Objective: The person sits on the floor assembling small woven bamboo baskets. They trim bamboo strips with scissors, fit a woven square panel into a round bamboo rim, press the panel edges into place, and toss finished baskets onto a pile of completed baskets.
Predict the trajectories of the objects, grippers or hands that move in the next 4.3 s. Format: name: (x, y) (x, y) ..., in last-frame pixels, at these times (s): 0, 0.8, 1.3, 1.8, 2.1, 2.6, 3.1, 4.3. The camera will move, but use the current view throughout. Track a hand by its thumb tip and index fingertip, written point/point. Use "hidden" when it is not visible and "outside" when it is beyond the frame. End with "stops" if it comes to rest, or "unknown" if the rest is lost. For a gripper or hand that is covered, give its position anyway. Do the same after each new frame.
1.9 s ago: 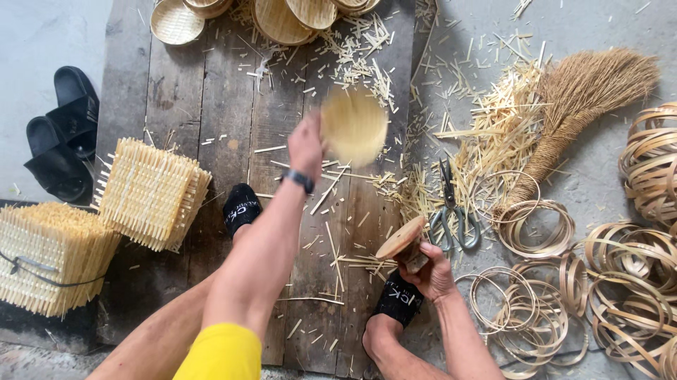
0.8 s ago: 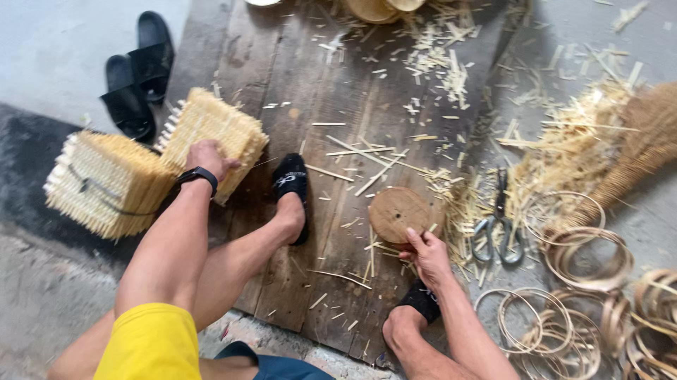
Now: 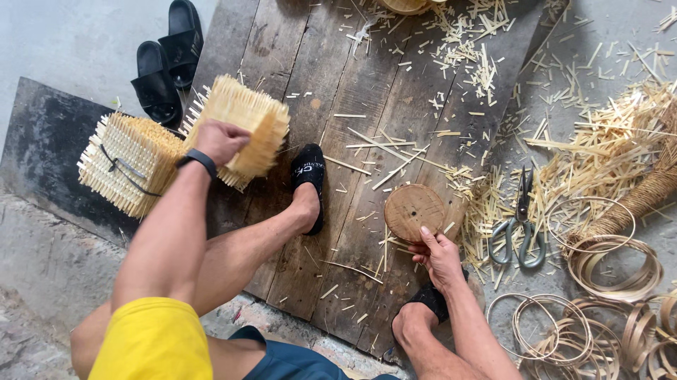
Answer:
square woven bamboo panel: (243, 127) (364, 118) (413, 207) (408, 206) (440, 210) stops
thin bamboo rim ring: (590, 225) (590, 225) (590, 225) (590, 225) (538, 243) (460, 258) (430, 256) (426, 211)
left hand: (247, 140)/(251, 134) (347, 171)/(361, 160) (385, 202)/(372, 189) (374, 194)/(360, 176) (396, 170)/(391, 155) (421, 186)/(419, 193) (403, 143)/(405, 189) (410, 164)/(407, 179)
right hand: (425, 231)/(419, 235) (468, 221)/(449, 217) (431, 215)/(439, 210) (528, 230)/(540, 227) (539, 228)/(533, 240) (438, 209)/(450, 191) (386, 205)/(413, 196) (474, 189)/(455, 203)

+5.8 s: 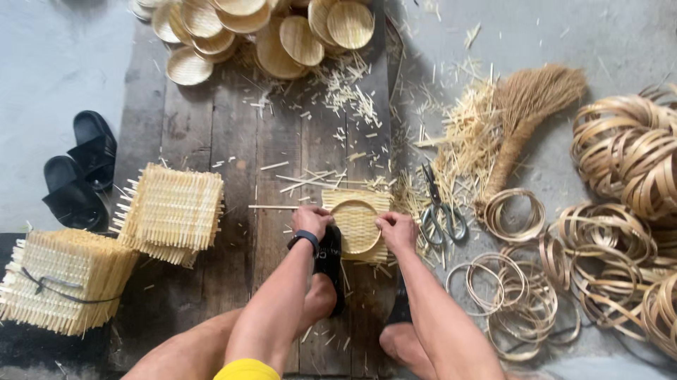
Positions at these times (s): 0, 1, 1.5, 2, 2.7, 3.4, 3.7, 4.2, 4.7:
square woven bamboo panel: (357, 224) (364, 221) (358, 227) (371, 210) (366, 211) (371, 220) (373, 222) (375, 226) (371, 221)
thin bamboo rim ring: (354, 227) (355, 228) (356, 228) (362, 208) (355, 219) (364, 226) (367, 227) (368, 231) (364, 226)
large metal scissors: (438, 208) (438, 208) (438, 208) (438, 208) (432, 217) (407, 232) stops
left hand: (332, 218)/(327, 212) (361, 201)/(361, 198) (360, 199)/(357, 199) (357, 204)/(355, 192) (365, 237)/(347, 202) (366, 243)/(355, 207) (365, 246)/(365, 209) (352, 240)/(376, 215) (369, 246)/(364, 213)
right hand: (377, 219)/(381, 217) (351, 245)/(349, 256) (368, 203)/(371, 212) (453, 186)/(463, 183) (431, 244)/(438, 233) (429, 243)/(431, 238) (414, 240)/(430, 232) (426, 239)/(428, 234) (424, 238)/(430, 236)

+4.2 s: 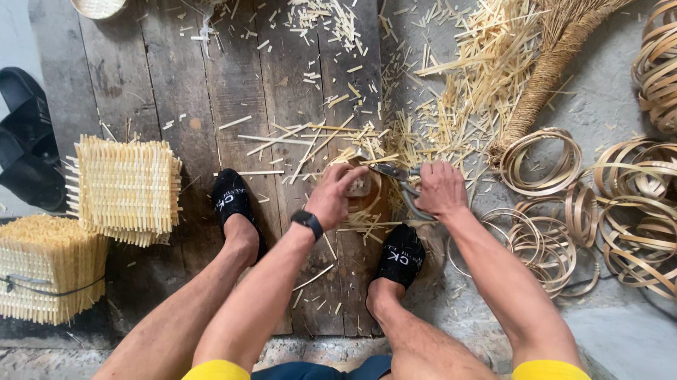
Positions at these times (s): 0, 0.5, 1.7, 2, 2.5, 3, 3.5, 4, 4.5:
round wooden mold with handle: (361, 187) (357, 184) (359, 183) (356, 182) (356, 180) (354, 180) (351, 181) (360, 205) (356, 194)
square woven bamboo panel: (363, 185) (358, 179) (360, 179) (358, 177) (358, 177) (356, 178) (356, 180) (362, 199) (356, 199)
large metal scissors: (405, 177) (404, 176) (400, 174) (403, 176) (404, 173) (404, 172) (440, 160) stops
left hand: (341, 197)/(367, 168) (360, 202)/(352, 167) (362, 203)/(367, 173) (365, 203)/(367, 175) (358, 205)/(369, 176) (352, 201)/(369, 178) (336, 154)/(329, 149) (351, 173)/(351, 167) (336, 206)/(344, 204)
right hand: (428, 184)/(431, 180) (426, 184)/(433, 181) (421, 184)/(430, 176) (424, 186)/(434, 174) (423, 187)/(434, 175) (430, 182)/(436, 174) (440, 188)/(464, 171) (380, 190)/(381, 185) (380, 199)/(381, 203)

